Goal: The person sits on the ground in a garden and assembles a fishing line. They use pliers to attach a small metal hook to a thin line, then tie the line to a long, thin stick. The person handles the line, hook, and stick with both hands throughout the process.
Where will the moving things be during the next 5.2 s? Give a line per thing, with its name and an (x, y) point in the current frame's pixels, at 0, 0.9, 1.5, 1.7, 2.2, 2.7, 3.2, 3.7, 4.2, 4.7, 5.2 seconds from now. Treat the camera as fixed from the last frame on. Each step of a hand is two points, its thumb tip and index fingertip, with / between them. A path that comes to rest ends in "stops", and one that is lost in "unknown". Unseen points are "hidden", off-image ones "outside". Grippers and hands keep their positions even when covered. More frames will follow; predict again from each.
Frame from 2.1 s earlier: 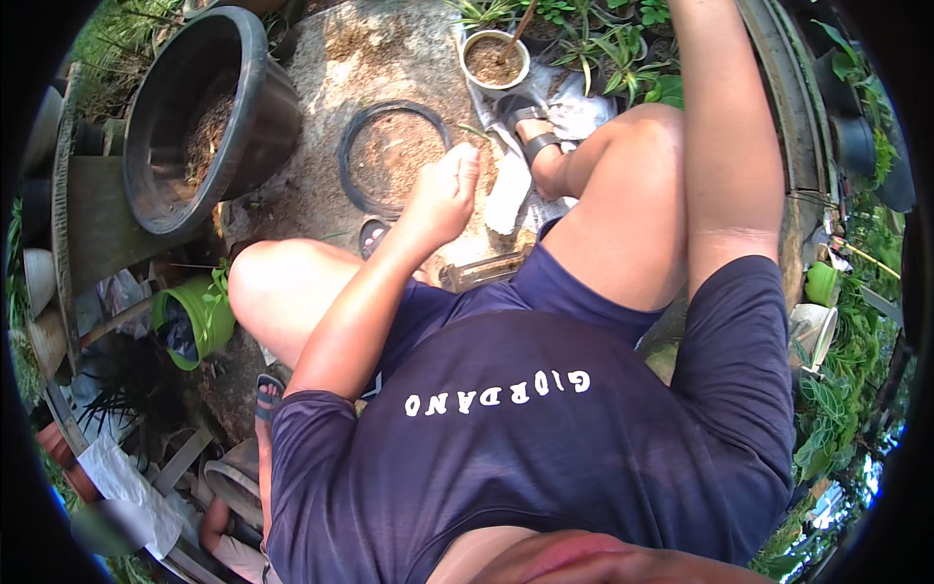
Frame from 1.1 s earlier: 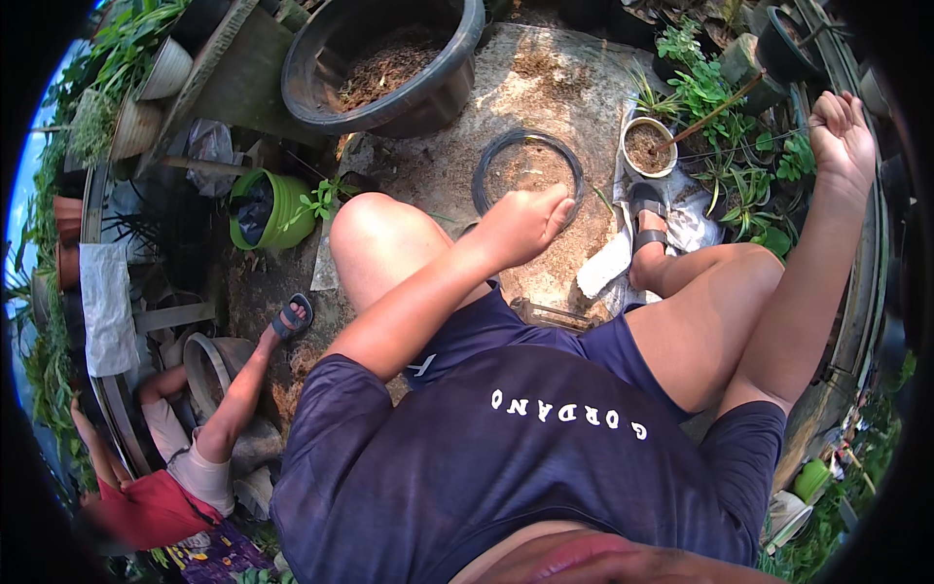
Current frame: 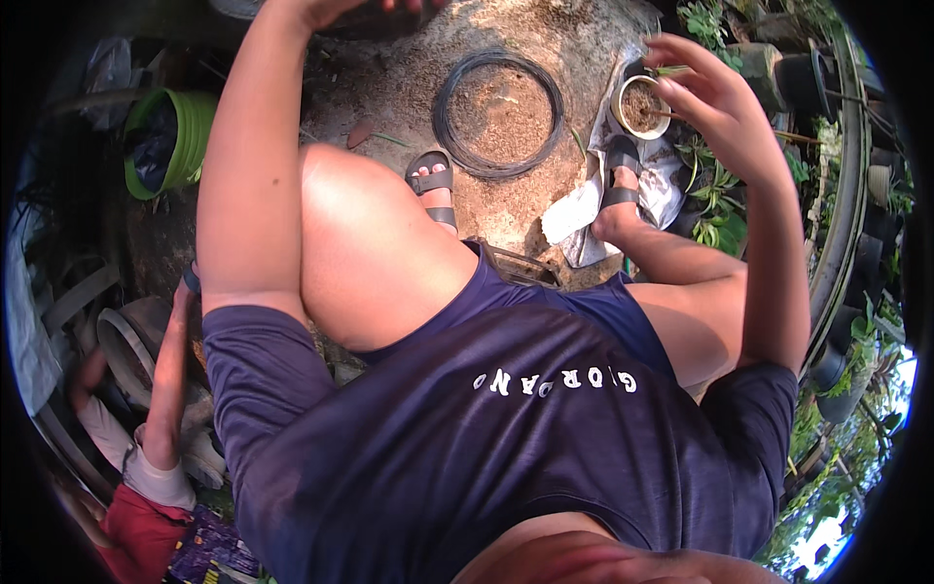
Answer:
long thin wooden stick: hidden hidden hidden hidden hidden hidden hidden (299, 109) (252, 24) outside (796, 121)
thin piece of wire line: hidden (542, 115) hidden hidden hidden (639, 124) hidden hidden hidden hidden hidden
left hand: outside (468, 87)/(461, 80) (465, 76)/(460, 69) (466, 104)/(451, 82) (510, 150)/(508, 148) (609, 107)/(605, 96) outside (342, 141)/(342, 148) (288, 82)/(311, 83) unknown
right hand: (669, 96)/(662, 55) (733, 255)/(734, 221) (744, 256)/(740, 224) (737, 254)/(732, 225) (693, 242)/(690, 228) (655, 163)/(655, 136) (782, 92)/(772, 79) (853, 211)/(847, 188) (824, 178)/(807, 154) (874, 176)/(869, 162) (875, 208)/(868, 170)

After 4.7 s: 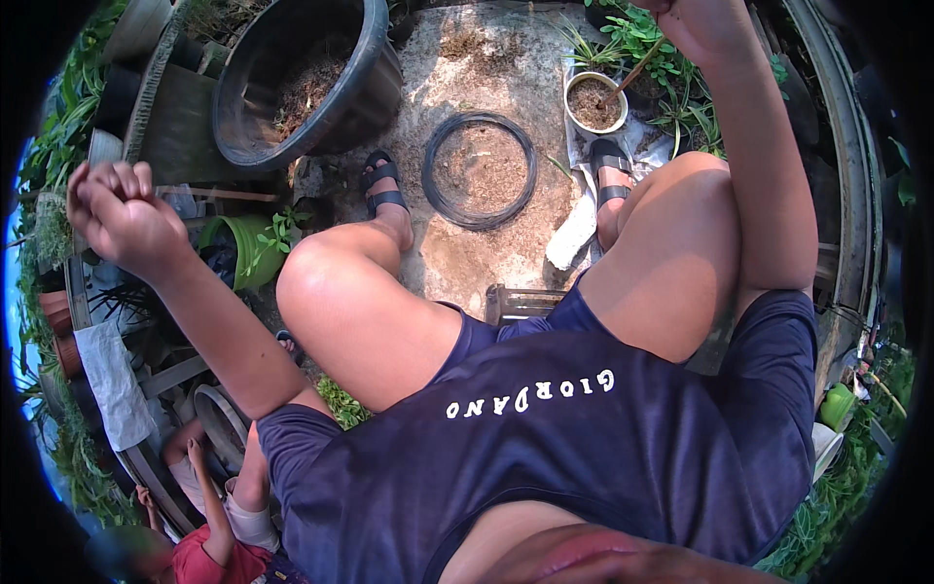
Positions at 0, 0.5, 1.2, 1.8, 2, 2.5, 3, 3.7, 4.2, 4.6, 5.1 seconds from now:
long thin wooden stick: (204, 193) (501, 4) (547, 37) (463, 117) (421, 108) (431, 127) (450, 140) (442, 152) (355, 113) (335, 163) (331, 181)
thin piece of wire line: hidden hidden (573, 2) (440, 69) (426, 48) (426, 59) (416, 90) (394, 90) (387, 115) (324, 152) (309, 168)
left hand: (89, 186)/(97, 163) (501, 63)/(502, 49) (543, 124)/(541, 115) (391, 34)/(433, 16) (365, 33)/(382, 17) (350, 33)/(374, 13) (387, 33)/(407, 20) (372, 33)/(396, 15) (218, 55)/(238, 41) (178, 142)/(184, 131) (181, 139)/(187, 131)
right hand: outside outside outside (469, 79)/(439, 113) (468, 60)/(427, 90) (455, 73)/(415, 92) (450, 112)/(431, 150) (428, 98)/(404, 133) (424, 150)/(404, 159) (458, 200)/(439, 208) (478, 209)/(465, 222)

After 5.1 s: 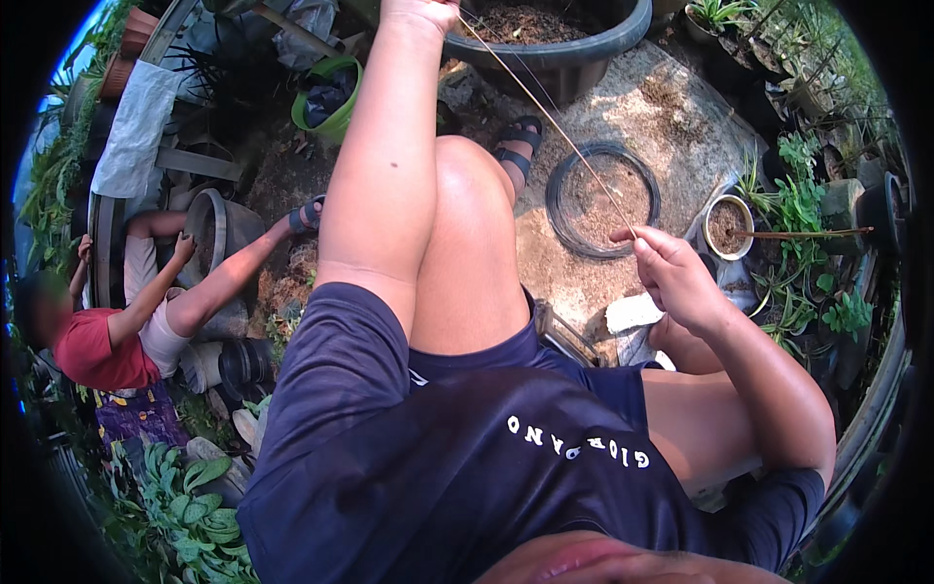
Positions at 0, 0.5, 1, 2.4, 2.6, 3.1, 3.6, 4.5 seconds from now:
long thin wooden stick: (543, 112) (589, 141) (546, 150) (528, 145) (530, 149) (509, 144) (537, 147) (532, 163)
thin piece of wire line: (537, 85) (569, 101) (549, 138) (534, 136) (541, 134) (512, 133) (544, 137) (533, 153)
right hand: (641, 244)/(617, 243) (663, 263)/(645, 267) (641, 290)/(626, 293) (648, 285)/(632, 303) (672, 274)/(662, 298) (654, 291)/(655, 319) (700, 264)/(699, 295) (690, 276)/(666, 304)

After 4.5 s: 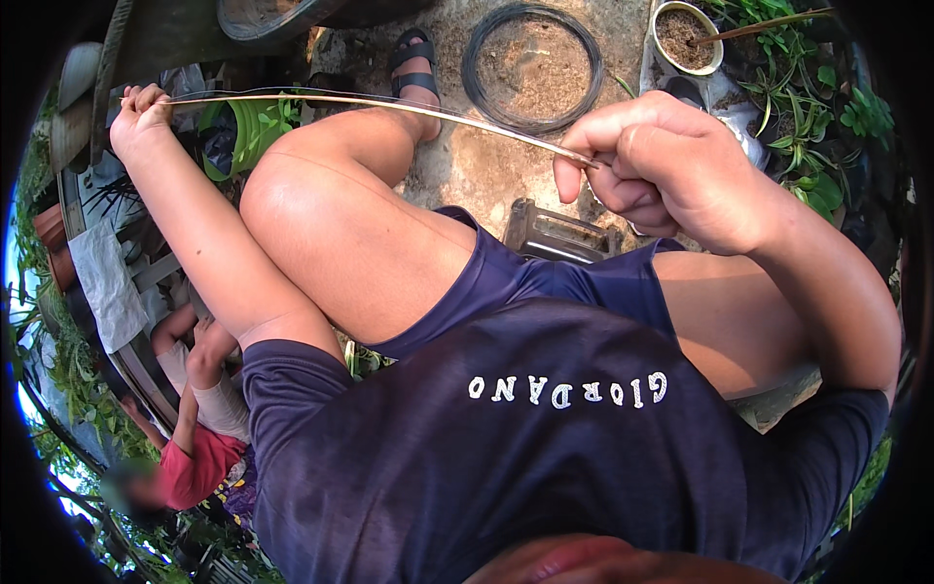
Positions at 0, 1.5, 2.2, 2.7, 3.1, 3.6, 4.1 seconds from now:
long thin wooden stick: (372, 102) (295, 135) (111, 244) hidden outside stops
thin piece of wire line: (365, 93) (257, 135) outside outside outside outside outside
right hand: (601, 147)/(582, 204) (551, 18)/(525, 2) outside outside outside outside unknown

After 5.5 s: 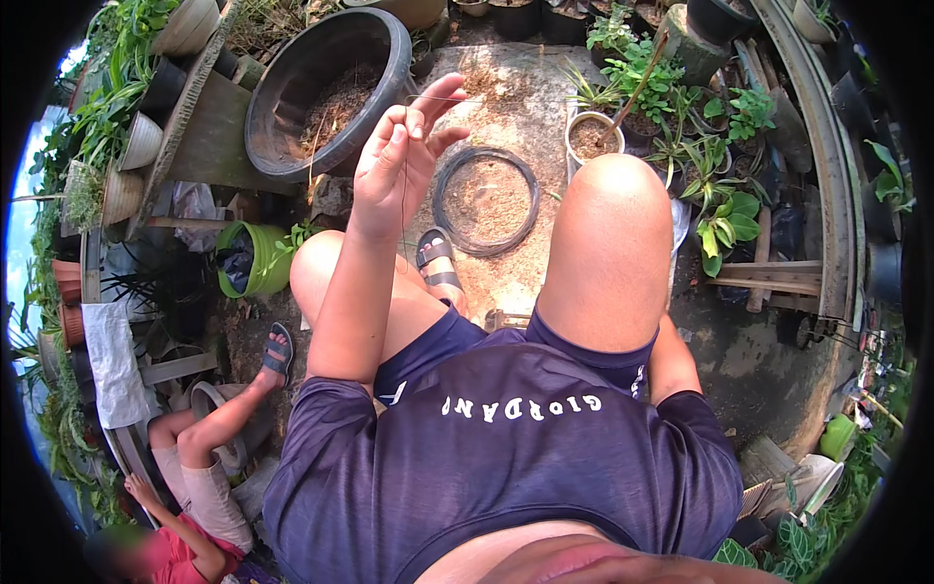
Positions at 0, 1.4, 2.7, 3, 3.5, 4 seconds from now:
thin piece of wire line: (407, 146) (470, 126) (485, 133) (491, 130) (499, 141) (517, 154)
pliers with teal and yellow handles: hidden (532, 161) (543, 173) (542, 176) (553, 184) (571, 187)
left hand: (399, 127)/(416, 138) (468, 148)/(462, 136) (488, 160)/(482, 143) (491, 161)/(486, 141) (500, 161)/(497, 151) (509, 161)/(513, 157)
right hand: (648, 283)/(652, 276) (575, 202)/(556, 198) (559, 208)/(538, 199) (552, 217)/(542, 212) (571, 221)/(549, 210) (599, 237)/(586, 239)

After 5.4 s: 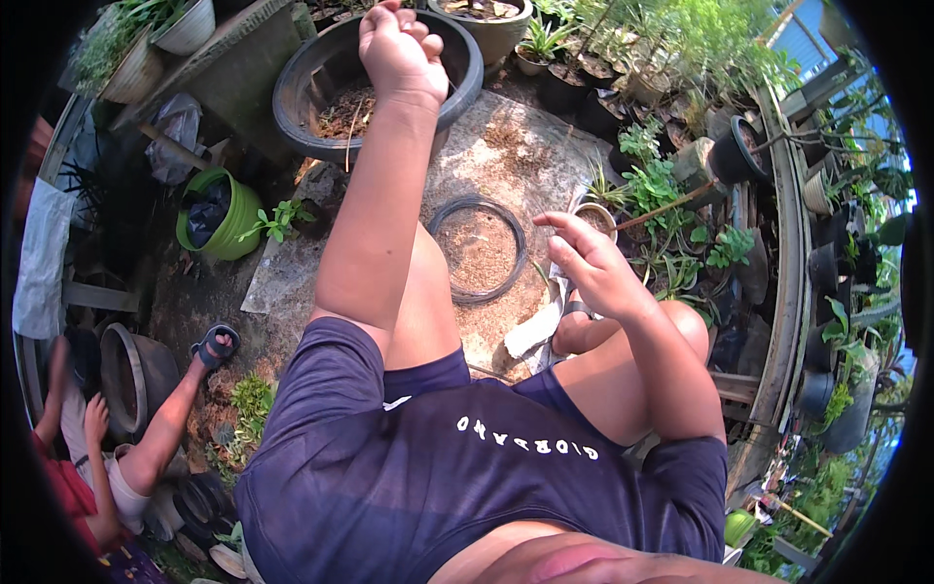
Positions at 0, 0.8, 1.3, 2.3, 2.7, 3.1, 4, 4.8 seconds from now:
long thin wooden stick: (352, 131) (352, 131) (335, 118) outside outside (292, 103) (337, 123) (337, 123)
left hand: (377, 6)/(393, 1) (408, 113)/(386, 120) (379, 132)/(372, 123) outside outside (283, 108)/(246, 113) (402, 130)/(405, 117) (661, 134)/(646, 87)
right hand: (551, 244)/(537, 223) (636, 165)/(625, 166) (676, 144)/(693, 117) (672, 150)/(665, 145) (674, 150)/(661, 134) (674, 173)/(657, 159) (663, 145)/(650, 132) (617, 154)/(602, 140)

